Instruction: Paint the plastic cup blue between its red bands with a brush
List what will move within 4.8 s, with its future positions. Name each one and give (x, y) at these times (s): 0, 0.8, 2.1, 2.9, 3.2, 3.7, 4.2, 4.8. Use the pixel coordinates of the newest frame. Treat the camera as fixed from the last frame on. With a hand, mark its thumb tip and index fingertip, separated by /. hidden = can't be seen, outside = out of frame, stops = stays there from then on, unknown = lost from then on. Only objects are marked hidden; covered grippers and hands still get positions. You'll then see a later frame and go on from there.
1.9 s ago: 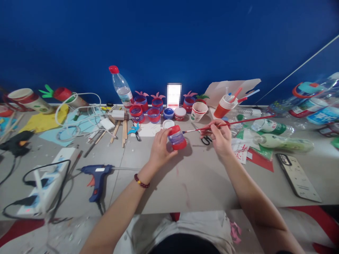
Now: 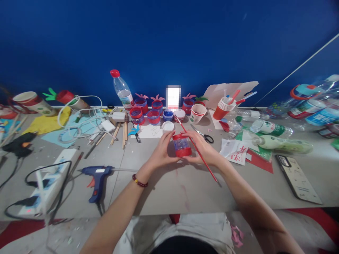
plastic cup with red bands: (182, 145) (178, 140) (175, 138) stops
long red paintbrush: (197, 150) (217, 122) (181, 97) (182, 96) (182, 97) (183, 97) (185, 95) (184, 95)
left hand: (183, 159)/(176, 131) (179, 152)/(171, 130) (177, 148)/(167, 128) stops
right hand: (184, 158)/(181, 136) (199, 117)/(192, 113) (172, 104)/(167, 108) (174, 102)/(169, 107) (173, 104)/(169, 109) (174, 103)/(170, 108) stops

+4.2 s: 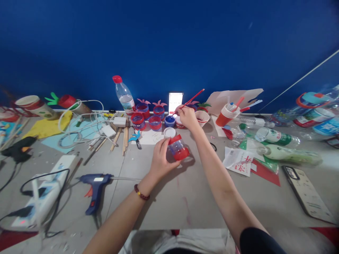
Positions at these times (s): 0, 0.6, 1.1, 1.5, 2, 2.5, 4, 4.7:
long red paintbrush: (188, 103) (188, 103) (186, 102) (185, 105) (205, 96) (222, 121) (214, 126) (219, 124)
right hand: (179, 109)/(174, 114) (178, 109)/(174, 114) (177, 111)/(173, 115) (176, 111)/(172, 115) (189, 100)/(186, 106) (205, 124)/(208, 126) (189, 134)/(193, 137) (194, 130)/(198, 135)

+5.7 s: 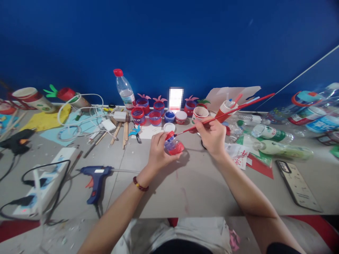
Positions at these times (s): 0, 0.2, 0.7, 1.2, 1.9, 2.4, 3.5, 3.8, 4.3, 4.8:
right hand: (194, 122)/(197, 127) (187, 127)/(192, 132) (193, 124)/(196, 131) (189, 127)/(192, 134) (192, 125)/(195, 133) (191, 126)/(194, 133) (192, 126)/(194, 132) (188, 129)/(191, 136) (188, 129)/(191, 136) (187, 130)/(189, 133)

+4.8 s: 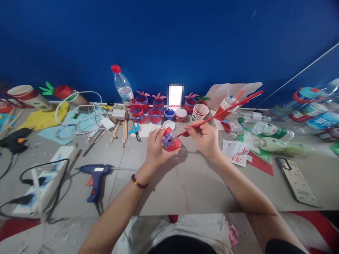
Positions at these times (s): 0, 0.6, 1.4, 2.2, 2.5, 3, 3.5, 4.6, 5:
right hand: (186, 128)/(188, 131) (187, 127)/(188, 131) (191, 124)/(194, 128) (189, 123)/(191, 123) (187, 124)/(189, 125) (187, 126)/(189, 126) (187, 127)/(188, 129) stops

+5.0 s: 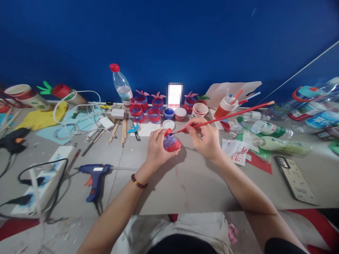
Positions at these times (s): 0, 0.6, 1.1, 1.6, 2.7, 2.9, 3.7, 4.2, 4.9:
long red paintbrush: (218, 119) (219, 119) (219, 117) (217, 116) (219, 115) (216, 115) (215, 115) (215, 116) (242, 113)
right hand: (188, 127)/(187, 128) (188, 127)/(186, 129) (189, 126)/(189, 127) (188, 127)/(188, 128) (190, 125)/(191, 127) (189, 128)/(189, 128) (189, 127)/(189, 128) (190, 126)/(189, 129) (209, 112)/(206, 115)

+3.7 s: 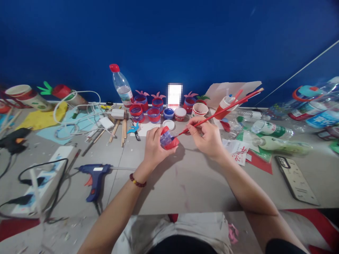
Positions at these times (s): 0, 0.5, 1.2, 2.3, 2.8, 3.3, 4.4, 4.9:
plastic cup with red bands: (168, 139) (168, 139) (171, 137) (181, 138) (179, 138) (183, 136) (185, 135) (180, 140)
long red paintbrush: (215, 115) (214, 115) (241, 112) (198, 139) (206, 143) (200, 139) (203, 140) (197, 141)
left hand: (175, 145)/(165, 128) (175, 145)/(165, 128) (176, 146)/(165, 126) (181, 155)/(170, 125) (181, 151)/(171, 130) (180, 149)/(170, 127) (183, 155)/(170, 125) (183, 155)/(173, 130)
right hand: (188, 126)/(189, 128) (189, 126)/(189, 129) (209, 112)/(205, 115) (189, 150)/(180, 127) (188, 147)/(183, 119) (187, 147)/(183, 123) (191, 146)/(185, 122) (186, 152)/(179, 127)

